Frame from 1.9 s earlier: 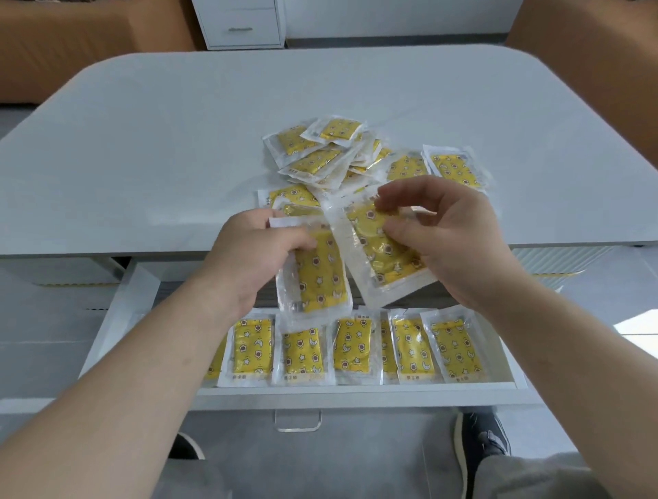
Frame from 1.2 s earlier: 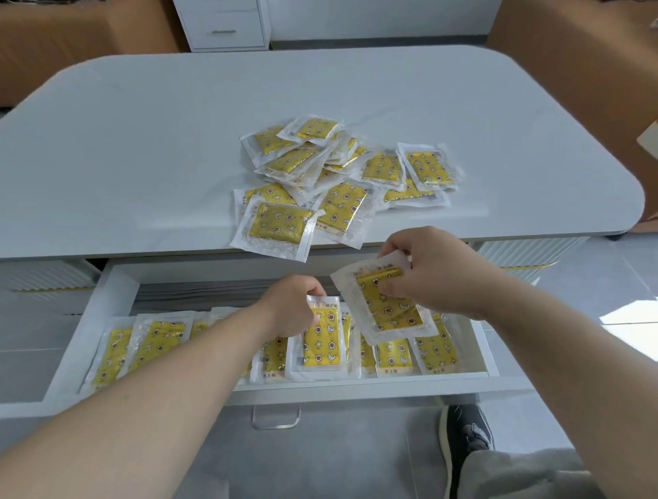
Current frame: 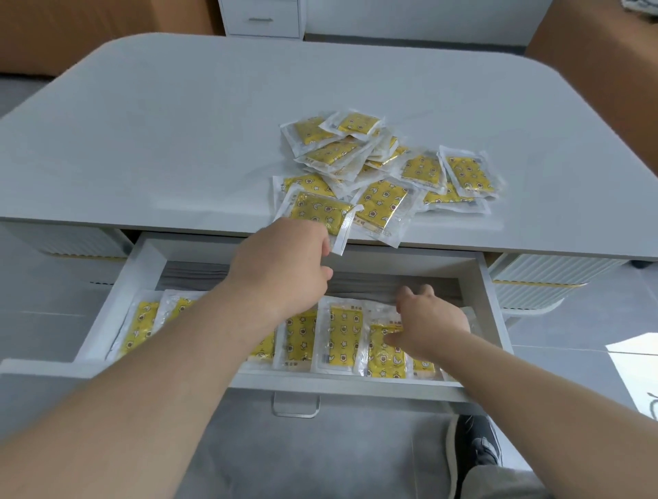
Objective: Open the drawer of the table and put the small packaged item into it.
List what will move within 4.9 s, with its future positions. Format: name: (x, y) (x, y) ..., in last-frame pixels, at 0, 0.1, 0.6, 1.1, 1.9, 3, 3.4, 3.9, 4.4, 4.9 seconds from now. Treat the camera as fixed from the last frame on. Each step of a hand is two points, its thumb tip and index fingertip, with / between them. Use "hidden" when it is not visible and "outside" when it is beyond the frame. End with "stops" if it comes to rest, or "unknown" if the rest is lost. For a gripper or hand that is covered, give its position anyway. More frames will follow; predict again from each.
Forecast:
yellow patterned sachet: (319, 212) (319, 212) (319, 211) (317, 209) (328, 239) (361, 280) (340, 288) (252, 299) (220, 332) (211, 337)
yellow patterned sachet: (380, 204) (380, 204) (380, 204) (383, 204) (427, 216) (420, 349) (424, 346) (415, 349) stops
left hand: (329, 264)/(327, 252) (330, 256)/(326, 247) (321, 219)/(305, 255) (325, 229)/(328, 249) (334, 236)/(327, 228) (367, 267)/(363, 262) (347, 282)/(335, 270) (257, 292)/(252, 290) (231, 327)/(200, 310) (247, 296)/(225, 284)
right hand: (385, 335)/(404, 303) (386, 333)/(405, 301) (397, 217)/(392, 259) (396, 231)/(387, 248) (425, 255)/(427, 224) (424, 350)/(448, 313) (408, 324)/(422, 302) (331, 293)/(332, 298) (320, 296)/(319, 300) (327, 290)/(331, 295)

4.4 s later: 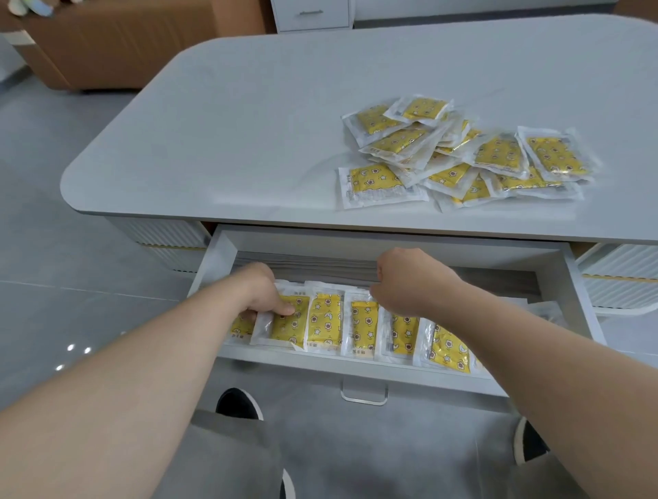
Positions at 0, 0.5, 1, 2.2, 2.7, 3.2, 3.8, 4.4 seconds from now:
yellow patterned sachet: (374, 178) (374, 178) (376, 177) (381, 187) (372, 203) (337, 253) (315, 310) (321, 320)
yellow patterned sachet: (449, 176) (449, 176) (449, 176) (447, 161) (446, 183) (423, 196) (388, 234) (386, 288)
left hand: (300, 313)/(270, 296) (316, 284)/(296, 273) (383, 203)/(372, 185) (387, 205)/(361, 172) (379, 191)/(372, 202) (346, 253)/(339, 241) (323, 309)/(302, 287) (326, 298)/(306, 265)
right hand: (388, 286)/(388, 290) (395, 281)/(400, 286) (455, 188)/(468, 171) (467, 151)/(466, 163) (479, 188)/(508, 165) (453, 221)/(469, 179) (423, 270)/(398, 232) (384, 291)/(387, 282)

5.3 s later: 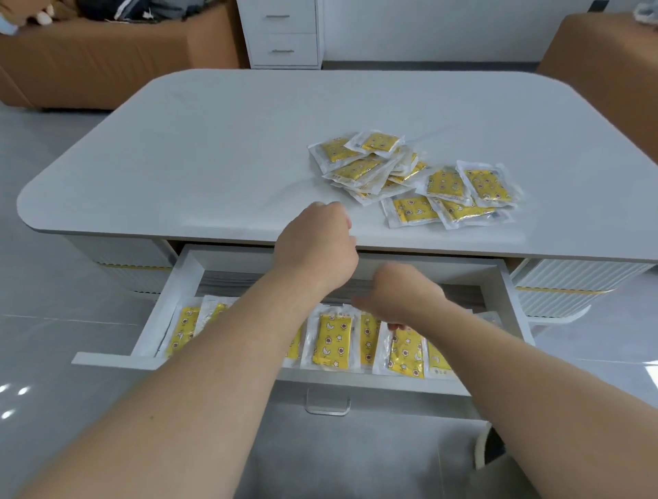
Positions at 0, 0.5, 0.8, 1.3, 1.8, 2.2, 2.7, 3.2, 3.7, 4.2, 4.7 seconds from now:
yellow patterned sachet: (414, 209) (414, 209) (418, 204) (405, 222) (403, 233) (392, 241) (384, 283) (368, 334) stops
yellow patterned sachet: (488, 185) (488, 185) (489, 181) (500, 202) (517, 202) (480, 197) (470, 288) (454, 317) (424, 341) (417, 351) (418, 342)
left hand: (347, 233)/(343, 223) (420, 235)/(417, 203) (428, 244)/(420, 203) (404, 230)/(386, 223) (405, 247)/(387, 221) (395, 249)/(384, 226) (391, 280)/(382, 266) (376, 335)/(355, 321) (381, 329)/(349, 285) (399, 281)/(376, 260) (392, 226)/(375, 205)
right hand: (356, 297)/(382, 311) (471, 191)/(486, 184) (481, 195)/(485, 202) (505, 223)/(518, 203) (517, 215)/(525, 187) (462, 214)/(509, 168) (475, 291)/(470, 253) (456, 310)/(447, 285) (429, 332)/(424, 291) (421, 345)/(430, 298) (422, 244)/(432, 250)

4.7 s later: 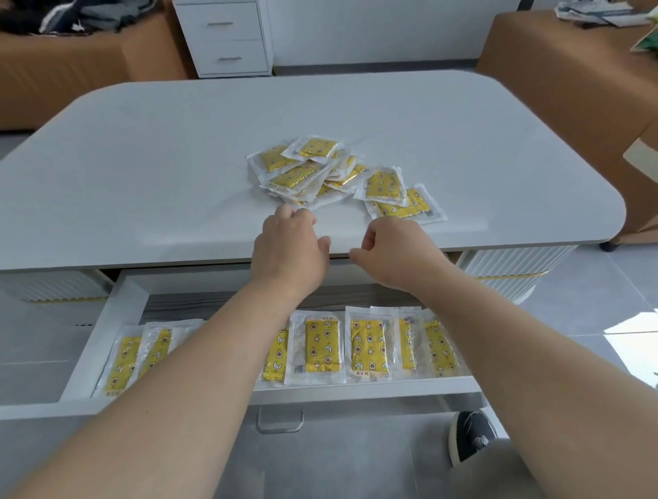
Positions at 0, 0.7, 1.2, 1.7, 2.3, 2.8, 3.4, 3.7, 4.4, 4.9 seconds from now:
yellow patterned sachet: (295, 176) (297, 174) (300, 176) (319, 199) (304, 216) (309, 197) (318, 225) (325, 232) (332, 310) (345, 317)
yellow patterned sachet: hidden (318, 178) (320, 180) (356, 210) (366, 204) (378, 198) (388, 209) (387, 220) (426, 338) (430, 347)
left hand: (325, 232)/(309, 213) (290, 201)/(286, 191) (292, 195)/(294, 204) (300, 188)/(293, 195) (269, 191)/(271, 195) (272, 178)/(270, 195) (316, 217)/(287, 190) (328, 225)/(300, 189) (340, 292)/(342, 279) (351, 298)/(353, 284)
right hand: (356, 248)/(367, 253) (328, 187)/(319, 182) (324, 188)/(316, 193) (378, 222)/(389, 205) (375, 233)/(374, 204) (378, 197)/(409, 175) (383, 219)/(396, 199) (385, 215)/(397, 201) (429, 315)/(425, 315) (419, 338)/(413, 288)

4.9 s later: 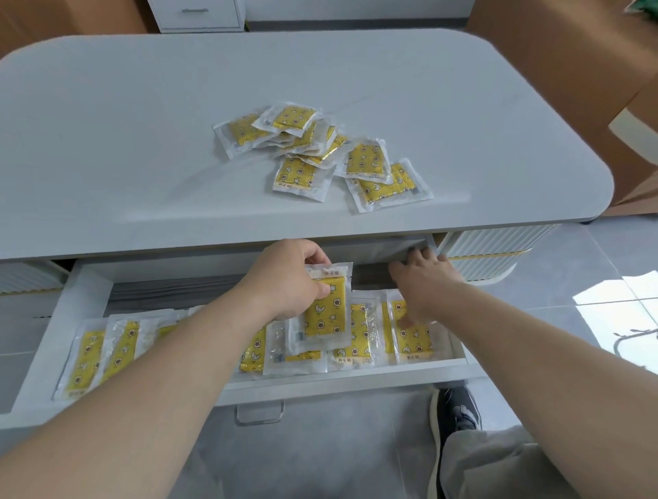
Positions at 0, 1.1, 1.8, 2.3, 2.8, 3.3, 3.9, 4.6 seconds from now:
yellow patterned sachet: (325, 306) (304, 336) stops
yellow patterned sachet: (413, 331) (386, 324) stops
yellow patterned sachet: (296, 173) (296, 173) (300, 188) (302, 208) (298, 204) (291, 213) (199, 267) (141, 338)
yellow patterned sachet: (388, 184) (388, 184) (385, 192) (380, 202) (370, 213) (361, 210) (277, 245) (208, 284)
left hand: (331, 286)/(333, 271) (363, 259)/(363, 254) (319, 214)/(300, 204) (304, 222)/(280, 200) (308, 227)/(271, 179) (283, 215)/(272, 204) (203, 269)/(198, 259) (132, 348)/(128, 340)
right hand: (402, 323)/(397, 270) (419, 243)/(420, 247) (373, 210)/(376, 210) (366, 216)/(392, 193) (354, 224)/(390, 194) (344, 231)/(376, 155) (291, 224)/(292, 219) (219, 292)/(207, 272)

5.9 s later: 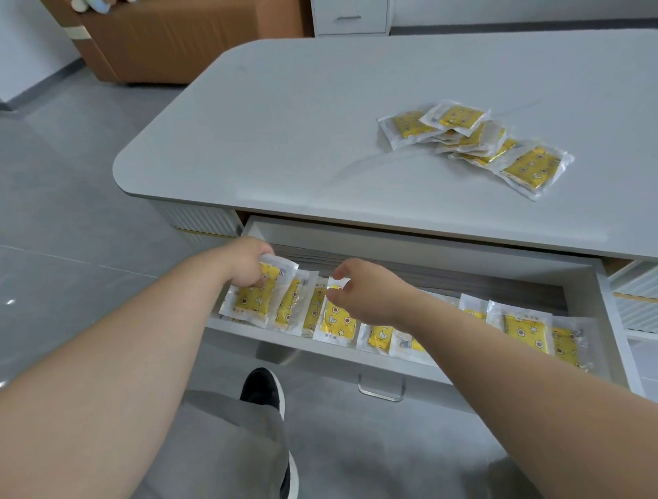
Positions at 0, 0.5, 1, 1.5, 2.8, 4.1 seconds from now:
yellow patterned sachet: (410, 125) (410, 125) (410, 125) hidden (387, 198) (353, 196)
yellow patterned sachet: (461, 117) (461, 117) (461, 117) (469, 116) (447, 178) (431, 175)
yellow patterned sachet: (533, 167) (533, 167) (533, 167) (557, 156) (553, 202) (558, 194)
small stack of yellow sachets: (481, 142) (481, 142) (481, 142) (473, 137) (509, 190) (468, 196)
left hand: (266, 285)/(273, 262) (261, 288)/(265, 254) (410, 182)/(397, 187) (486, 106)/(454, 99) (388, 234)/(388, 188) (355, 190)/(352, 164)
right hand: (324, 288)/(333, 274) (353, 269)/(358, 254) (468, 194)/(465, 203) (467, 144)/(496, 121) (450, 229)/(438, 174) (437, 181)/(454, 155)

